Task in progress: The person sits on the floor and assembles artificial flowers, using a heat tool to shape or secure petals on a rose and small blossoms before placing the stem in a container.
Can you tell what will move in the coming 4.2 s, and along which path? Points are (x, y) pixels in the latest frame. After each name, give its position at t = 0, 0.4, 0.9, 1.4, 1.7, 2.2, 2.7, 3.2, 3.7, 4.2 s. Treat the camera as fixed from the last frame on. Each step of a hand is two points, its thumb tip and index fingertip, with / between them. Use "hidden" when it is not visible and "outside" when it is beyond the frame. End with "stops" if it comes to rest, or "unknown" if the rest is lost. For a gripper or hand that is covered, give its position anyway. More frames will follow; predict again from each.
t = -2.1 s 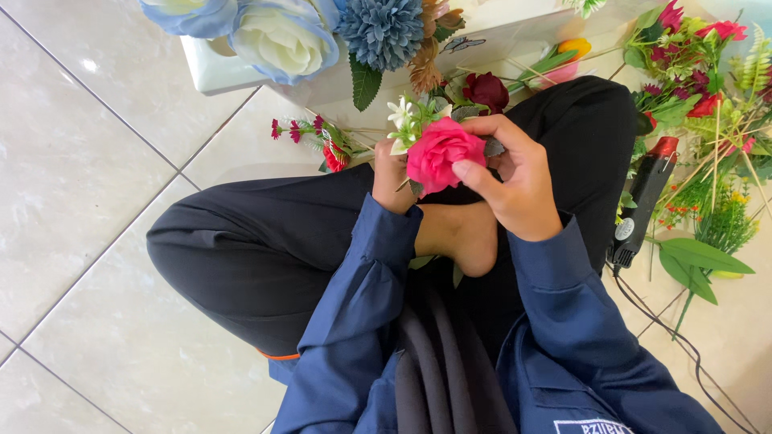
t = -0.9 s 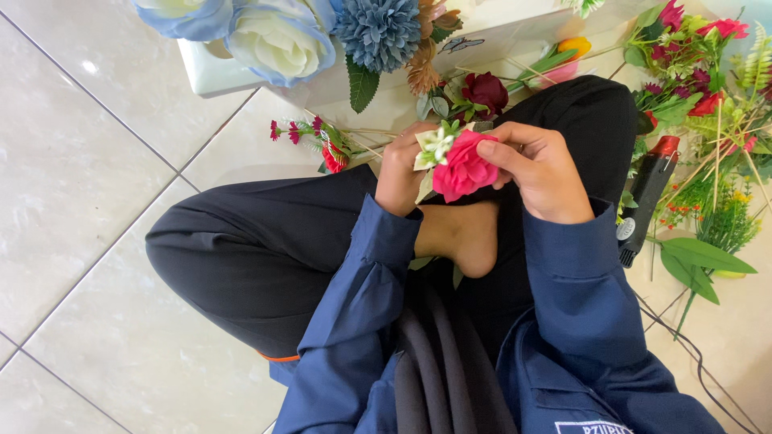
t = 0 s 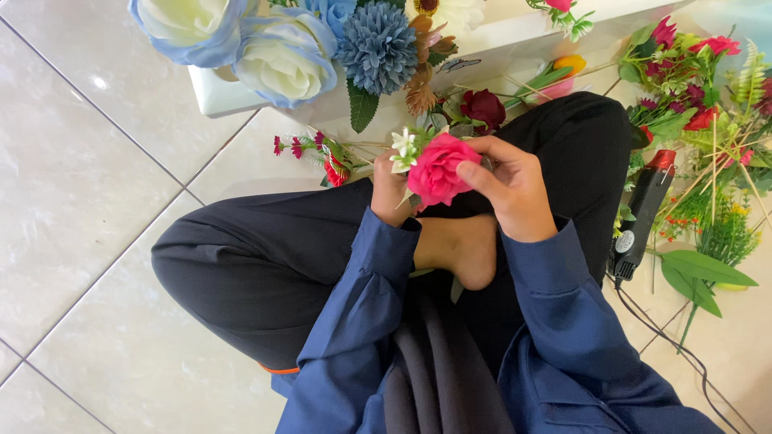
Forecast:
black heat gun with red nozzle: (642, 213) (642, 213) (642, 213) (642, 213) (642, 213) (642, 213) (642, 213) (642, 213) (640, 204) (639, 197)
left hand: (447, 167)/(442, 157) (445, 164)/(442, 157) (442, 167)/(441, 158) (442, 162)/(436, 162) (439, 166)/(433, 162) (437, 165)/(432, 157) (432, 171)/(427, 159) (436, 168)/(431, 158) (432, 169)/(429, 162) (418, 166)/(417, 177)
right hand: (453, 171)/(453, 162) (464, 155)/(459, 157) (467, 153)/(459, 153) (484, 224)/(498, 247) (452, 170)/(464, 155) (463, 150)/(462, 147) (437, 178)/(444, 154) (436, 190)/(438, 151) (652, 170)/(654, 157) (608, 229)/(645, 233)

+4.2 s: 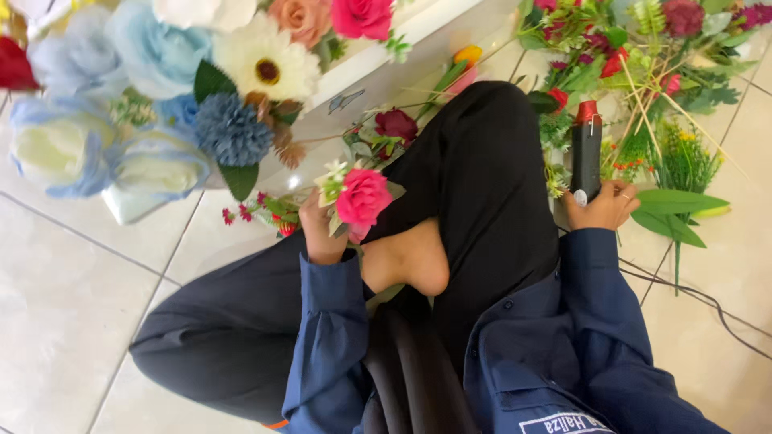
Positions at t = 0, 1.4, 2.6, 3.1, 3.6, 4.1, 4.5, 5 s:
pink rose stem with small white blossoms: (361, 197) (372, 190) (374, 190) (384, 191) (390, 192) stops
black heat gun with red nozzle: (586, 157) (550, 190) (498, 271) (494, 263) (493, 258) stops
left hand: (343, 200)/(346, 210) (357, 202)/(359, 197) (359, 204)/(362, 193) (351, 198)/(355, 206) (348, 211)/(355, 206) stops
right hand: (567, 196)/(604, 190) (591, 295)/(574, 177) (560, 341)/(510, 254) (549, 331)/(505, 247) (548, 326)/(505, 242) stops

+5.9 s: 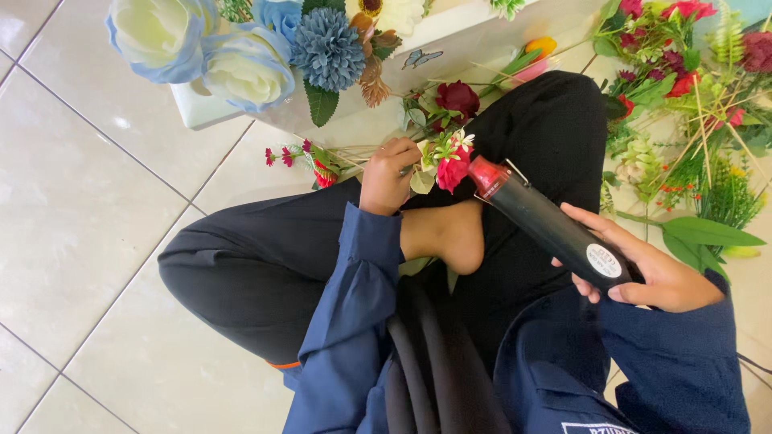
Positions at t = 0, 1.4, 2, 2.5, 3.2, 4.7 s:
pink rose stem with small white blossoms: (450, 166) (445, 159) (446, 160) (443, 154) (457, 151) (458, 155)
black heat gun with red nozzle: (554, 227) (542, 232) (541, 227) (539, 232) (546, 215) (544, 227)
left hand: (405, 168)/(420, 166) (396, 170)/(420, 160) (396, 173)/(415, 165) (427, 164)/(422, 157) (417, 157)/(437, 141) (416, 161)/(438, 150)
right hand: (603, 297)/(566, 214) (593, 295)/(556, 218) (593, 292)/(553, 215) (590, 294)/(551, 220) (591, 283)/(559, 204) (595, 292)/(557, 216)

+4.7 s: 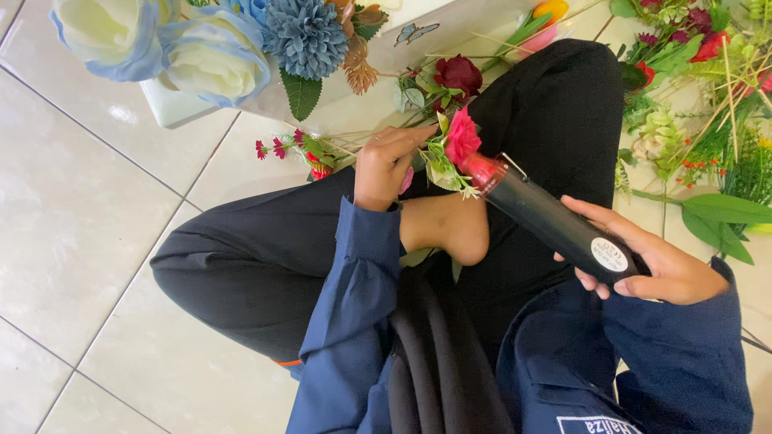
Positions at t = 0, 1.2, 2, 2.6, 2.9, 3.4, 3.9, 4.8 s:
pink rose stem with small white blossoms: (458, 140) (456, 143) (456, 140) (453, 134) (452, 134) (447, 133) (433, 129) (435, 124)
black heat gun with red nozzle: (554, 219) (560, 211) (572, 213) (568, 219) (568, 213) (562, 205) (566, 216) (556, 217)
right hand: (610, 292)/(568, 206) (611, 290)/(578, 197) (635, 293)/(588, 198) (629, 294)/(585, 203) (626, 290)/(583, 197) (615, 281)/(579, 190) (627, 293)/(581, 200) (618, 292)/(572, 201)

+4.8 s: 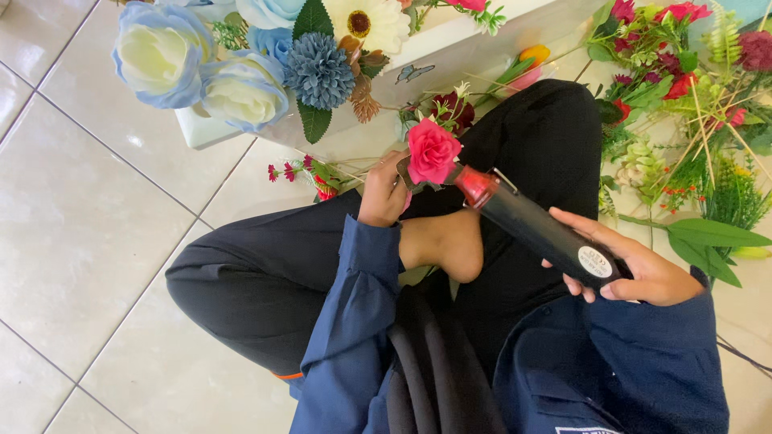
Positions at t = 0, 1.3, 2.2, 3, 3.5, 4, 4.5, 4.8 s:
black heat gun with red nozzle: (540, 231) (535, 237) (537, 229) (535, 225) (544, 223) (550, 214) (562, 230) (552, 236)
left hand: (402, 180)/(423, 169) (423, 177)/(428, 163) (418, 171)/(424, 167) (404, 174)/(413, 162) (420, 175)/(419, 161) (415, 175)/(414, 165) (418, 169)/(413, 171) (421, 169)/(412, 173)
right hand: (597, 298)/(555, 217) (596, 302)/(546, 228) (598, 299)/(551, 225) (591, 288)/(540, 223) (604, 293)/(551, 222) (604, 287)/(558, 212) (620, 317)/(574, 225) (606, 322)/(561, 233)

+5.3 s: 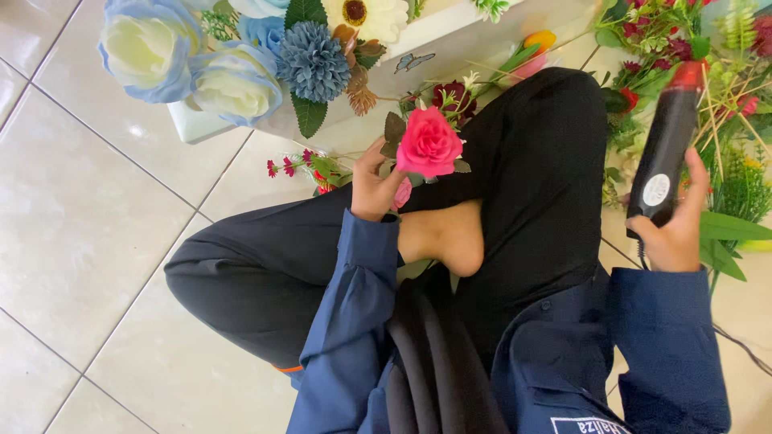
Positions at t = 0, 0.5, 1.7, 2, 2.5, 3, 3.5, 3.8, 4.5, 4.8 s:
pink rose stem with small white blossoms: (428, 142) (428, 150) (392, 146) (378, 141) (386, 134) (401, 135) (400, 141) (403, 142) (399, 149) (389, 143)
black heat gun with red nozzle: (665, 151) (641, 184) stops
left hand: (415, 166)/(414, 149) (413, 165)/(410, 145) (396, 155)/(389, 165) (380, 146)/(380, 160) (382, 146)/(385, 161) (386, 154)/(391, 166) (379, 145)/(390, 160) (379, 146)/(395, 162) (376, 151)/(393, 165) (386, 184)/(392, 160)
right hand: (631, 225)/(688, 155) (606, 182)/(636, 141) (376, 161)/(404, 150) (376, 160)/(397, 154) (373, 145)/(400, 132) (358, 147)/(390, 122) (361, 161)/(383, 139) (360, 156)/(384, 138) (356, 164)/(378, 145) (363, 197)/(372, 119)

